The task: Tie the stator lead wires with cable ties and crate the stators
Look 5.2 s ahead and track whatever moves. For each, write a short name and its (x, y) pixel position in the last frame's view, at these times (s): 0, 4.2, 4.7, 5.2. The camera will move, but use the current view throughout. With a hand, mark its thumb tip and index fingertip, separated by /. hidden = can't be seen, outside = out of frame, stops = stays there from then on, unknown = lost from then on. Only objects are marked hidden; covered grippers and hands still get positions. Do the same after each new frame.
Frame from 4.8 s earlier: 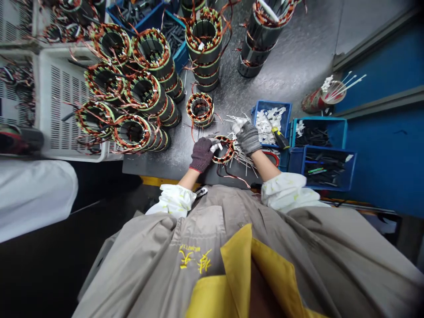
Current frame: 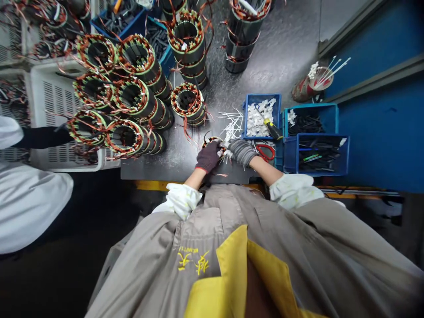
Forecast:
left hand: (219, 152)/(219, 143) (207, 149)/(206, 146) (207, 157)/(200, 154) (209, 155)/(207, 153)

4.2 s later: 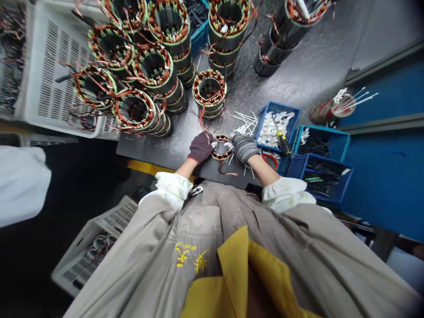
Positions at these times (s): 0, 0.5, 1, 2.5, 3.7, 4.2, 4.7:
copper-wound stator: (222, 148) (218, 149) (221, 152) (238, 145) (223, 151) (220, 149) (217, 84)
clump of small white plastic pieces: (305, 136) (305, 136) (305, 136) (312, 131) hidden hidden hidden
left hand: (215, 145)/(214, 142) (212, 153)/(206, 149) (216, 151)/(215, 149) (260, 132)/(258, 126) (222, 145)/(221, 142) (229, 162)/(226, 156) (232, 115)/(221, 105)

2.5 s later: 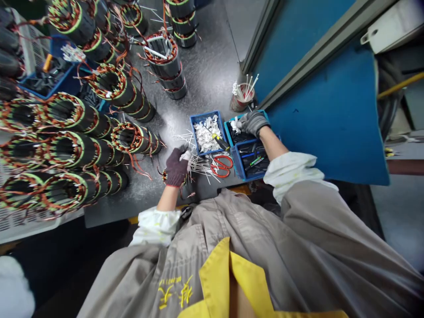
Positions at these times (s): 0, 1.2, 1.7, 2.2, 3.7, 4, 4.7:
copper-wound stator: (178, 171) (181, 176) (175, 177) (113, 147) (109, 146) stops
short stack of stators: (134, 140) (134, 140) (134, 140) hidden (131, 165) stops
tall stack of stators: (123, 91) (123, 91) (123, 91) (123, 91) (115, 101) hidden hidden
left hand: (189, 152)/(187, 147) (176, 172)/(176, 168) (187, 184)/(184, 180) (140, 162)/(131, 156) (129, 153)/(124, 151) unknown

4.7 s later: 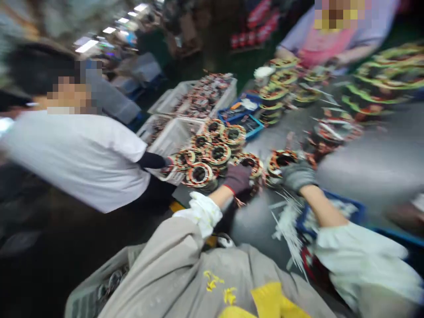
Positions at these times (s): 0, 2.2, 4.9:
copper-wound stator: (247, 165) (264, 205) (274, 205)
short stack of stators: (249, 183) (265, 212) (265, 212)
left hand: (252, 181)/(249, 176) (249, 205)/(246, 192) (278, 194)/(279, 187)

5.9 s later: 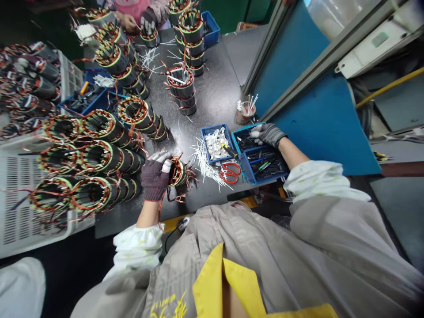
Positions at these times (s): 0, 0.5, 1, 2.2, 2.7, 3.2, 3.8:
black insulating sleeve: hidden (193, 149) hidden (184, 154) stops
right hand: (245, 137)/(247, 136) (195, 151)/(197, 150) (185, 150)/(185, 151) (196, 160)/(195, 159) (196, 167)/(192, 166) (198, 162)/(194, 162) (195, 156)/(192, 156)

